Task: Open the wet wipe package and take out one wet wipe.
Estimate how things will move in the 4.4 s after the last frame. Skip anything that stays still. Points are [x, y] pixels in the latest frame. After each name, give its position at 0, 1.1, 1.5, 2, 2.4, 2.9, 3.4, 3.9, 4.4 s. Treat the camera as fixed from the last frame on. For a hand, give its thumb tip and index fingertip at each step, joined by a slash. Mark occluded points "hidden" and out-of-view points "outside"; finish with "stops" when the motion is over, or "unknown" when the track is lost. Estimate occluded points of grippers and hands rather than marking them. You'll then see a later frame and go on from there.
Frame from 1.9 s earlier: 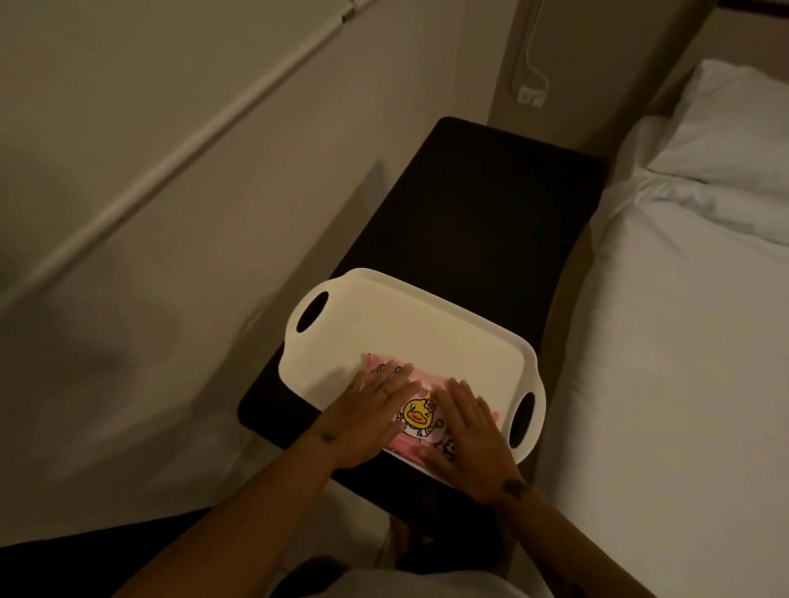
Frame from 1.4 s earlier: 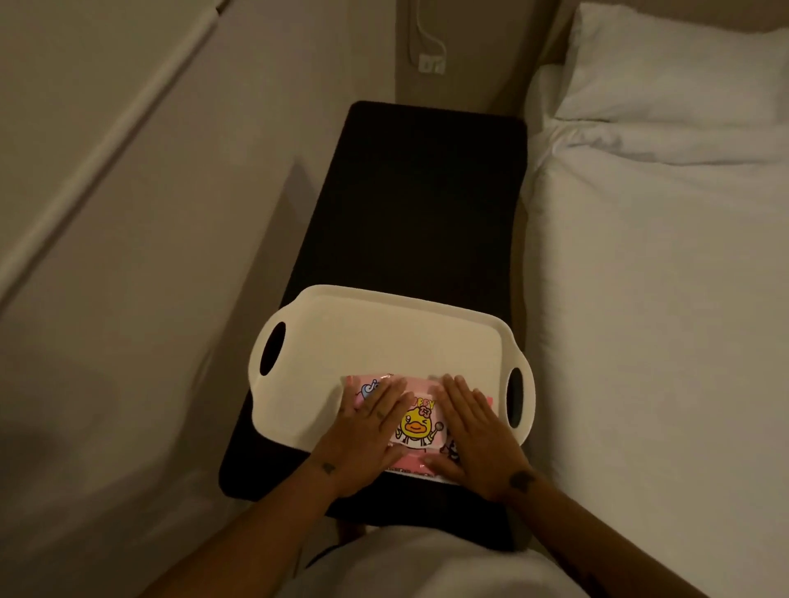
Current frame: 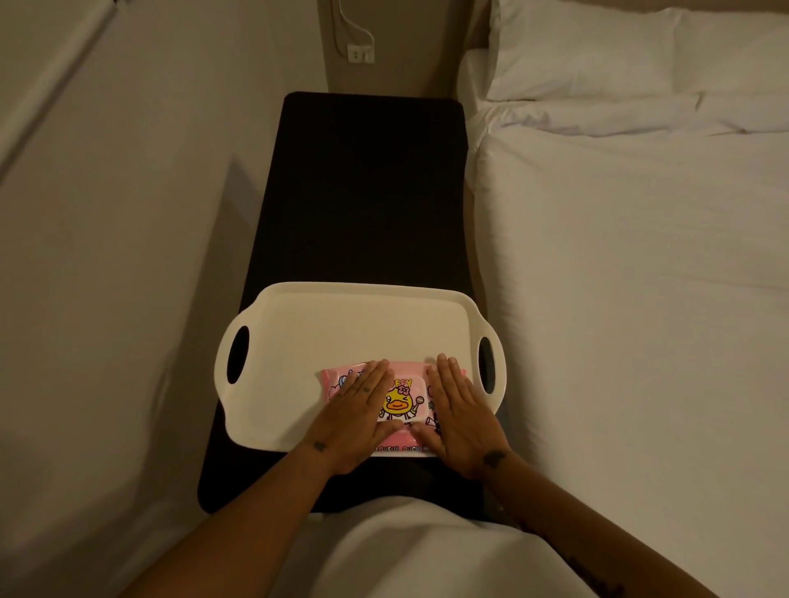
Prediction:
left hand: [403, 417]/[389, 361] [401, 419]/[390, 362] [402, 411]/[390, 362] [390, 361]/[390, 327] [361, 358]/[373, 309] [386, 385]/[384, 348] [406, 402]/[405, 357] [403, 399]/[398, 379] [370, 399]/[378, 369]
right hand: [410, 420]/[430, 361] [408, 422]/[429, 362] [408, 425]/[430, 361] [408, 373]/[426, 331] [407, 378]/[414, 331] [410, 387]/[420, 343] [417, 430]/[430, 373] [415, 427]/[433, 371] [397, 399]/[393, 371]

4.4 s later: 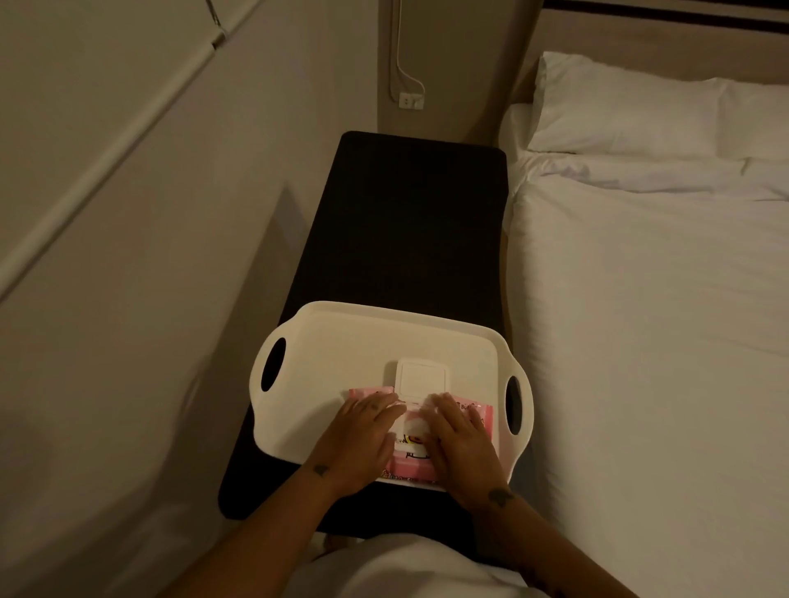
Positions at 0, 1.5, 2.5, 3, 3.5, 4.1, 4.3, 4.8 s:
white wet wipe: hidden [435, 431] [451, 404] [417, 406] [385, 398] [358, 409] stops
left hand: [395, 424]/[406, 395] [402, 455]/[391, 400] [407, 447]/[416, 407] [401, 416]/[406, 393] [363, 396]/[371, 392] [332, 407]/[340, 402] stops
right hand: [422, 428]/[419, 399] [465, 435]/[462, 427] [480, 408]/[477, 403] [447, 400]/[440, 397] [422, 384]/[432, 355] [428, 424]/[427, 388] [422, 437]/[420, 429] [413, 488]/[414, 441]

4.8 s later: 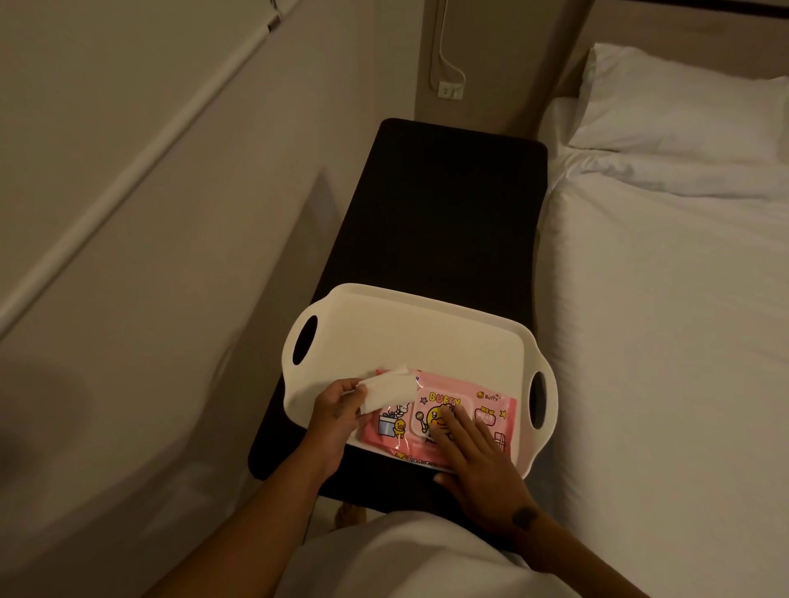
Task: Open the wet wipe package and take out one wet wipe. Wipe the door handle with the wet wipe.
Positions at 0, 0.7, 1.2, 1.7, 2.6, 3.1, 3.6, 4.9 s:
white wet wipe: [387, 390] [389, 390] [399, 398] [402, 433] outside outside hidden hidden
left hand: [363, 388]/[367, 384] [364, 387]/[368, 383] [374, 394]/[380, 393] [379, 420]/[388, 419] outside unknown
right hand: [433, 469]/[436, 425] [436, 459]/[438, 422] [436, 435]/[435, 411] [414, 419]/[412, 409] outside outside unknown

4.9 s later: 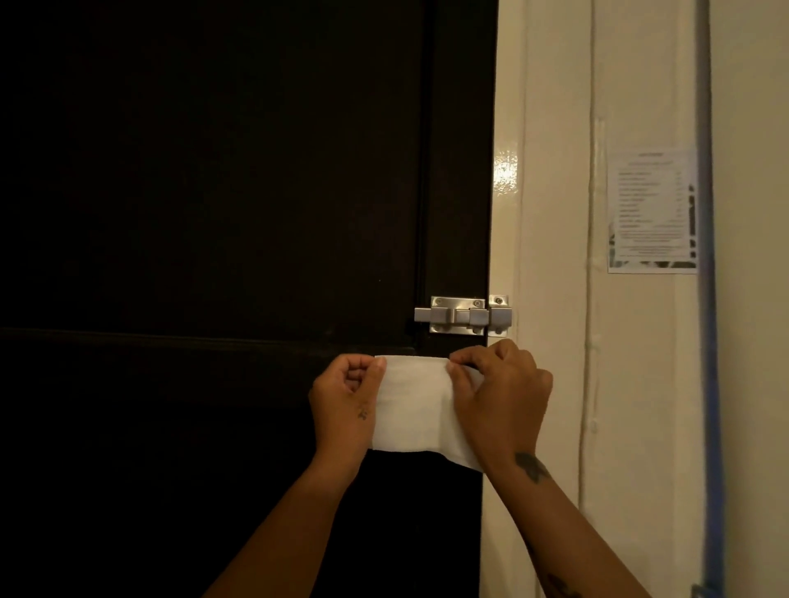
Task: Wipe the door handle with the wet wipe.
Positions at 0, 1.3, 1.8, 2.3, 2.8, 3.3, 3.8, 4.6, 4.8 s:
left hand: [379, 353]/[378, 358] [363, 391]/[345, 341] stops
right hand: [451, 358]/[454, 352] [404, 407]/[418, 379] [407, 407]/[414, 384] [400, 394]/[411, 382] [400, 382]/[416, 358] [396, 399]/[422, 363] [387, 418]/[409, 377] [387, 411]/[404, 374] [409, 398]/[421, 359]

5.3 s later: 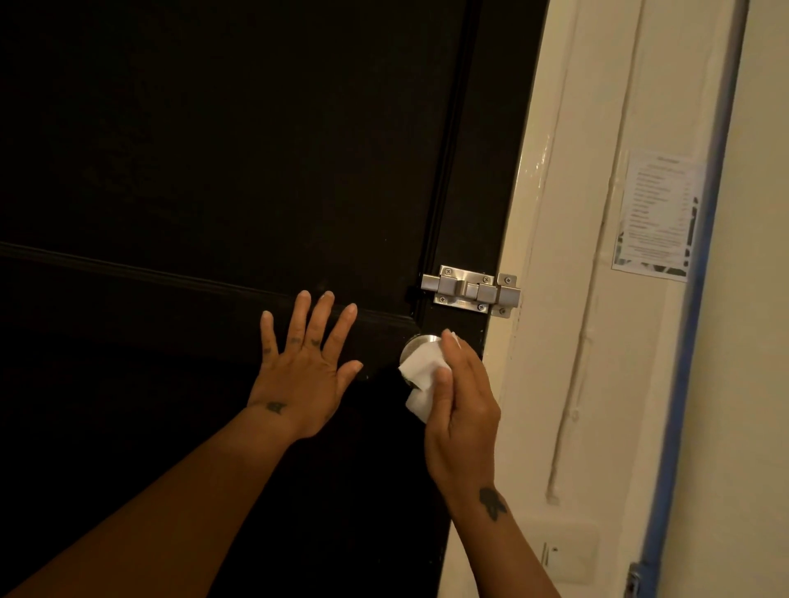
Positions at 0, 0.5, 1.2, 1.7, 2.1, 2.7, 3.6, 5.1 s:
white wet wipe: [425, 376] [423, 416] [429, 386] [427, 393] [422, 382] [412, 356] [508, 347] [457, 358]
right hand: [440, 365]/[449, 327] [419, 416]/[454, 371] [380, 417]/[423, 369] [382, 412]/[422, 371] [386, 403]/[420, 359] [396, 364]/[420, 331] [514, 339]/[515, 306] [440, 382]/[466, 339]

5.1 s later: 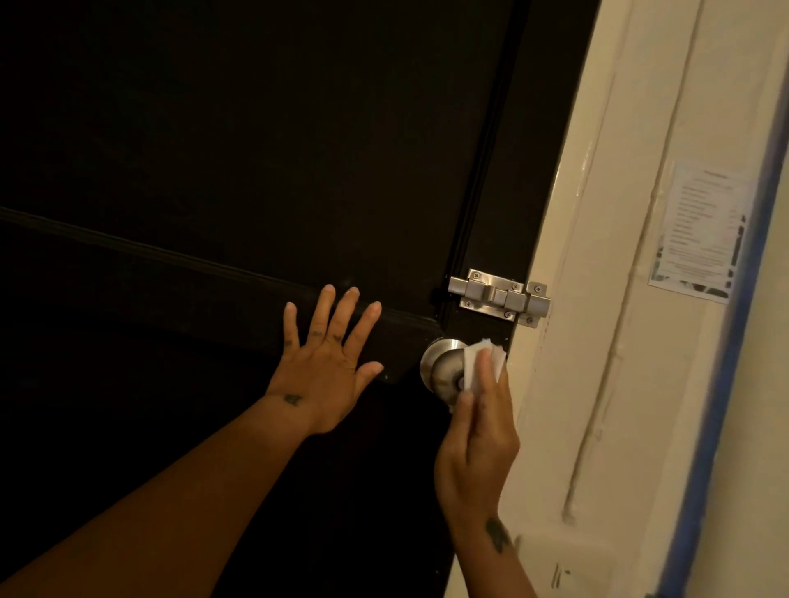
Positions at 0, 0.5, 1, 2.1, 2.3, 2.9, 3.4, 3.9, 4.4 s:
white wet wipe: [482, 365] [456, 364] [458, 363] [449, 361] [465, 379] [420, 415] [423, 406] [433, 409] [452, 375]
right hand: [463, 388]/[493, 346] [421, 379]/[479, 332] [420, 394]/[425, 367] [435, 381]/[437, 341] [467, 395]/[491, 353] [430, 417]/[428, 416] [448, 392]/[455, 387] [437, 401]/[445, 380] [483, 349]/[468, 332]

